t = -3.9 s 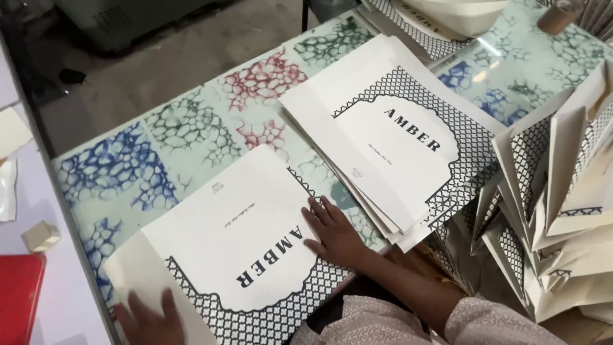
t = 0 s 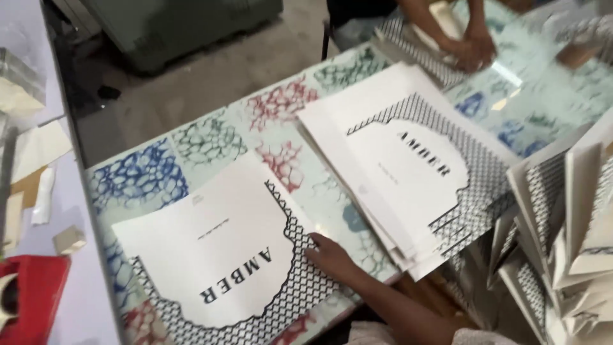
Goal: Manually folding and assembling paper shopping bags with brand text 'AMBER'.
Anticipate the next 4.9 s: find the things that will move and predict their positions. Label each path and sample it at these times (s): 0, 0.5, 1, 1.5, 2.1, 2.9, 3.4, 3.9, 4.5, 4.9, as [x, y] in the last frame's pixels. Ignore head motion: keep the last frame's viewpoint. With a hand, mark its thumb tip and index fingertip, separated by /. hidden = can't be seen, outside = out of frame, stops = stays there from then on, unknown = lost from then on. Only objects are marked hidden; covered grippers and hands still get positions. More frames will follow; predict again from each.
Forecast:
white AMBER paper bag with black lattice pattern: [228, 257] [233, 262] [230, 253] [235, 260] [241, 259] [241, 252] [239, 252] [252, 253] [235, 217] [263, 254]
right hand: [309, 257]/[309, 243] [305, 238]/[318, 248] [301, 236]/[291, 213] [276, 264]/[275, 230] [241, 199]/[245, 171] [294, 279]/[295, 239] [313, 252]/[315, 232] [336, 241]/[338, 230] [356, 229]/[349, 219] [336, 231]/[332, 214]

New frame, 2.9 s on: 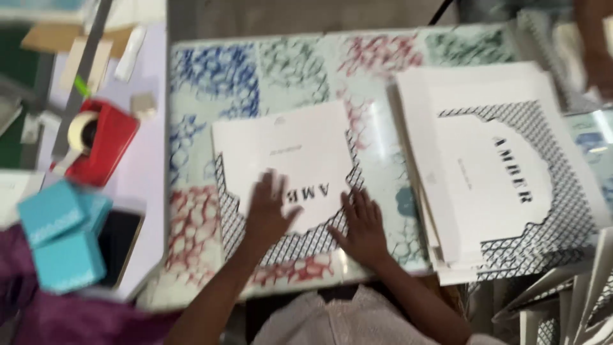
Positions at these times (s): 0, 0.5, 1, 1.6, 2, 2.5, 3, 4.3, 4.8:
white AMBER paper bag with black lattice pattern: [289, 184] [287, 184] [307, 190] [303, 149] [309, 194] [315, 205] [318, 201] [273, 231] [282, 199]
left hand: [293, 204]/[273, 174] [241, 245]/[221, 223] [216, 224]/[211, 215] [326, 260]/[338, 242] [340, 245]/[338, 202] [329, 230]/[304, 171] [325, 214]/[306, 167] [368, 282]/[350, 247] [335, 269]/[348, 242]
right hand: [329, 229]/[345, 194] [357, 212]/[364, 195] [386, 212]/[390, 202] [408, 208]/[403, 196] [387, 202]/[388, 184] [371, 212]/[368, 175] [316, 227]/[308, 188] [343, 276]/[339, 263] [349, 265]/[349, 264]

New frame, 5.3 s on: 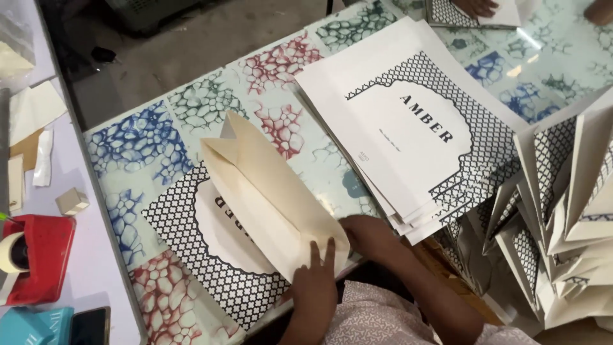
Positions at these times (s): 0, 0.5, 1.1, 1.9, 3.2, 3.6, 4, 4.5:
white AMBER paper bag with black lattice pattern: [249, 218] [249, 217] [247, 207] [242, 214] [274, 256] stops
left hand: [324, 278]/[326, 238] [305, 275]/[302, 268] [292, 260]/[283, 222] [280, 229]/[266, 212] [233, 185]/[230, 188] [234, 202]/[228, 197] [252, 196]/[231, 197] [264, 225]/[234, 204]
right hand: [340, 237]/[335, 228] [332, 247]/[323, 240] [305, 244]/[291, 207] [282, 212]/[284, 188] [222, 189]/[229, 186] [249, 181]/[257, 177] [257, 186]/[248, 167] [276, 213]/[265, 186]

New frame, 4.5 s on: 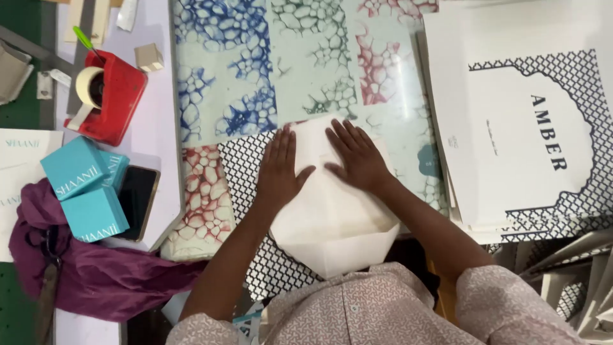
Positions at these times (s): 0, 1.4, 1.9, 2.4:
white AMBER paper bag with black lattice pattern: [311, 203] [316, 246] [323, 274] [317, 298]
left hand: [313, 169]/[291, 136] [328, 218]/[332, 200] [353, 255]/[354, 242] [386, 284]/[378, 271]
right hand: [329, 162]/[330, 131] [369, 203]/[374, 196] [408, 215]/[410, 207] [396, 246]/[393, 218]

